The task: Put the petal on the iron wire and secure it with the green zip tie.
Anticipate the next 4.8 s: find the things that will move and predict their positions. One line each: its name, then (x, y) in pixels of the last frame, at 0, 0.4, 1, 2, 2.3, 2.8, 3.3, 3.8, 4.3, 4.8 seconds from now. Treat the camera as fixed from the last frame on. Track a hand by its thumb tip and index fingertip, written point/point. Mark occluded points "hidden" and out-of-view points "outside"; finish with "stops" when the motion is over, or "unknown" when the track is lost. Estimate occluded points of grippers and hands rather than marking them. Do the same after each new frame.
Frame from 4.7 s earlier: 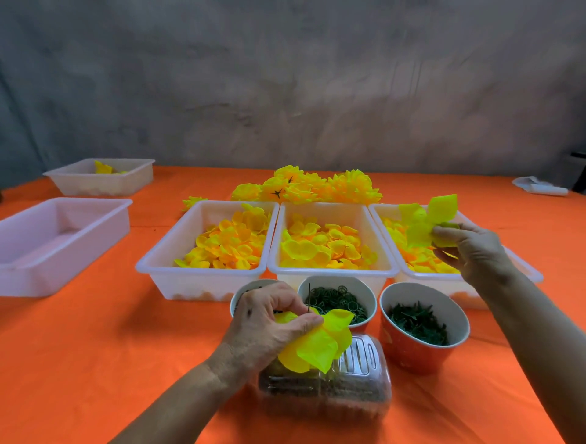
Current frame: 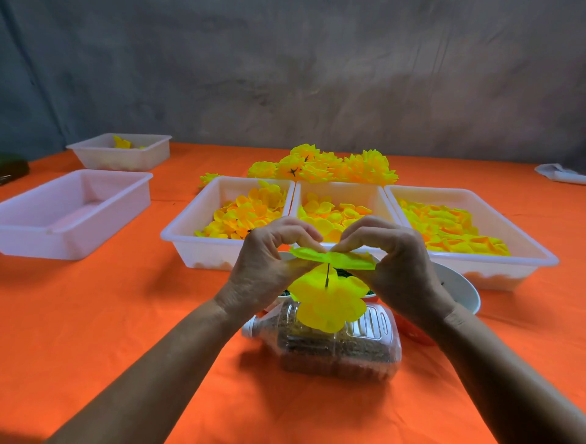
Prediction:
yellow fabric petal: (333, 259) (331, 269) (330, 280) (328, 291) (325, 295) (324, 296) (328, 300) (328, 299) (327, 298) (332, 302)
left hand: (328, 258)/(324, 251) (326, 261)/(322, 254) (313, 266)/(315, 263) (313, 282)/(313, 281) (313, 281)/(312, 286) (292, 286)/(313, 286) (342, 289)/(333, 281) (331, 292)/(332, 283) (332, 294)/(331, 284) (331, 293)/(331, 289)
right hand: (326, 257)/(333, 250) (332, 261)/(337, 254) (341, 266)/(340, 268) (344, 268)/(334, 279) (342, 268)/(333, 282) (347, 291)/(333, 292) (344, 294)/(328, 291) (349, 286)/(340, 289) (349, 294)/(342, 297) (417, 234)/(409, 225)

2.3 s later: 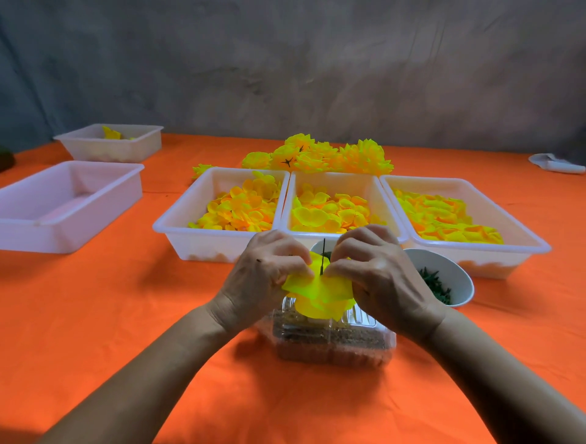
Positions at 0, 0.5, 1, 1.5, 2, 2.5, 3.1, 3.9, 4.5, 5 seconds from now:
yellow fabric petal: hidden hidden hidden hidden hidden hidden hidden (463, 190) (459, 202) (436, 224)
left hand: (309, 271)/(307, 276) (288, 276)/(309, 276) (337, 278)/(328, 271) (326, 281)/(327, 272) (327, 284)/(326, 274) (326, 282)/(326, 278) (330, 279)/(325, 275) stops
right hand: (337, 257)/(328, 272) (343, 280)/(329, 282) (339, 283)/(324, 281) (344, 275)/(335, 279) (345, 283)/(338, 287) (412, 223)/(405, 214) (415, 231)/(405, 229) (470, 190)/(474, 186) (482, 202)/(476, 199) (441, 225)/(458, 221)

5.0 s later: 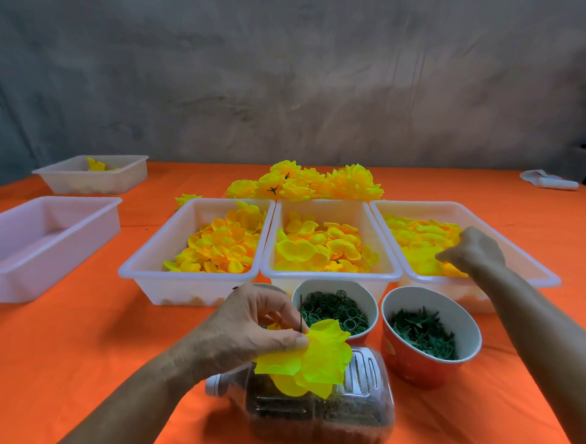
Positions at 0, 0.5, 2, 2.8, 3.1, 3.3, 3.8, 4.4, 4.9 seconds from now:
yellow fabric petal: (309, 352) (309, 354) (303, 337) stops
yellow fabric petal: (432, 254) (425, 244) (308, 234) (310, 239) (308, 242) (308, 254) (295, 267) (299, 281) (300, 285)
left hand: (308, 340)/(304, 331) (308, 340)/(302, 334) (317, 261)/(301, 218) (309, 262)/(309, 249) (301, 268)/(305, 251) (312, 286)/(308, 261) (291, 277)/(292, 267) (291, 295)/(292, 277) (289, 302)/(292, 290)
right hand: (438, 255)/(456, 251) (426, 259)/(433, 258) (319, 247)/(320, 202) (315, 244)/(307, 234) (312, 256)/(302, 246) (307, 264)/(298, 254) (301, 277)/(289, 266) (306, 300)/(291, 284) unknown

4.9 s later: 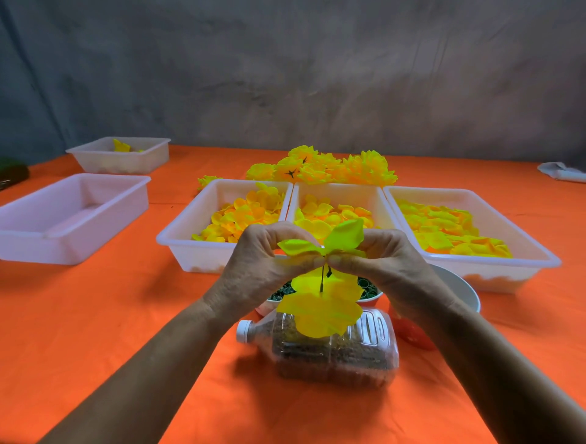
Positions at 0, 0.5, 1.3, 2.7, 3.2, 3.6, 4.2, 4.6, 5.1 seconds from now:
yellow fabric petal: (323, 247) (322, 256) (326, 276) (323, 279) (321, 284) (322, 290) (319, 284) (317, 288) (313, 293)
left hand: (313, 262)/(317, 249) (322, 260)/(319, 256) (314, 269)/(311, 262) (309, 270)/(314, 258) (311, 278)/(314, 270) (317, 283)/(317, 272) (320, 290)/(318, 263) (323, 311)/(307, 305) (306, 307)/(292, 307)

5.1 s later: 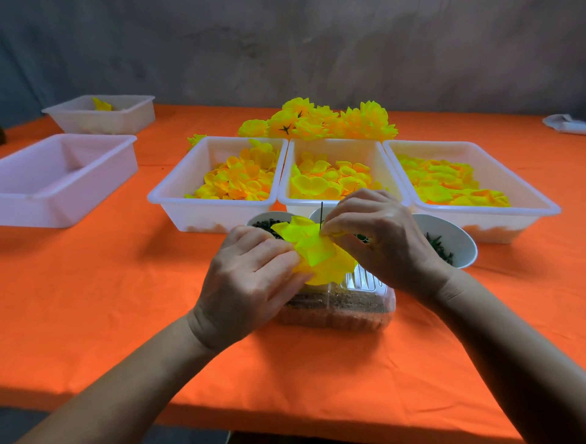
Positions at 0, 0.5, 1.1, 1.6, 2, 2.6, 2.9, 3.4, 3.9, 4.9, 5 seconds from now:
yellow fabric petal: (311, 242) (316, 246) (319, 251) (322, 254) (325, 251) stops
green star-shaped plastic fastener: hidden hidden hidden hidden hidden hidden hidden hidden (410, 203) (316, 202) (315, 203)
left hand: (304, 255)/(290, 256) (308, 250)/(310, 228) (315, 250)/(314, 241) (329, 237)/(317, 237) (327, 240)/(325, 236) (327, 243)/(319, 240) stops
right hand: (326, 233)/(324, 234) (330, 234)/(324, 234) (324, 236)/(324, 236) (332, 244)/(320, 237) (333, 240)/(326, 232) (414, 216)/(410, 209) (422, 243)/(416, 239) (423, 221)/(425, 225) (412, 197)/(409, 186) (322, 212)/(315, 194) (321, 212)/(314, 195)

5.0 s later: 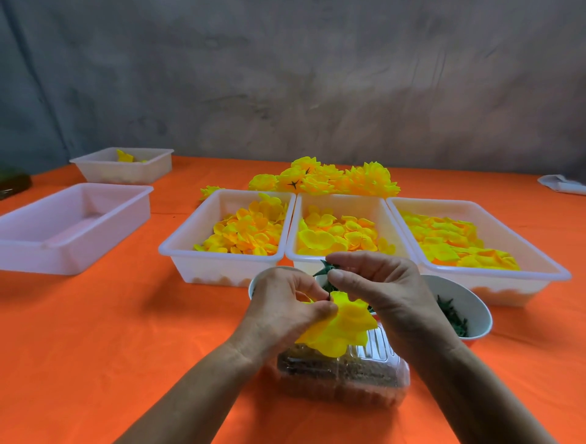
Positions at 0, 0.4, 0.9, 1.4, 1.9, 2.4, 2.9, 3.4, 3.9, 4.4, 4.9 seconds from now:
yellow fabric petal: (338, 320) (337, 322) (334, 324) (330, 322) (330, 323) stops
green star-shaped plastic fastener: (327, 269) (326, 277) (328, 288) (329, 298) (330, 303) stops
left hand: (342, 305)/(332, 303) (339, 304)/(330, 304) (339, 302)/(336, 298) (325, 293)/(328, 287) (328, 298)/(329, 293) (329, 305)/(330, 300) (330, 305)/(331, 298) (328, 309)/(326, 307) (325, 307)/(327, 302) (326, 312)/(330, 305) (330, 310)/(328, 306)
right hand: (333, 279)/(326, 261) (332, 284)/(324, 266) (327, 295)/(319, 282) (324, 295)/(321, 293) (323, 303)/(327, 303) (322, 308)/(331, 309) (321, 304)/(326, 301) (324, 312)/(332, 307) (325, 313)/(328, 309) (318, 303)/(325, 307) (318, 307)/(324, 310)

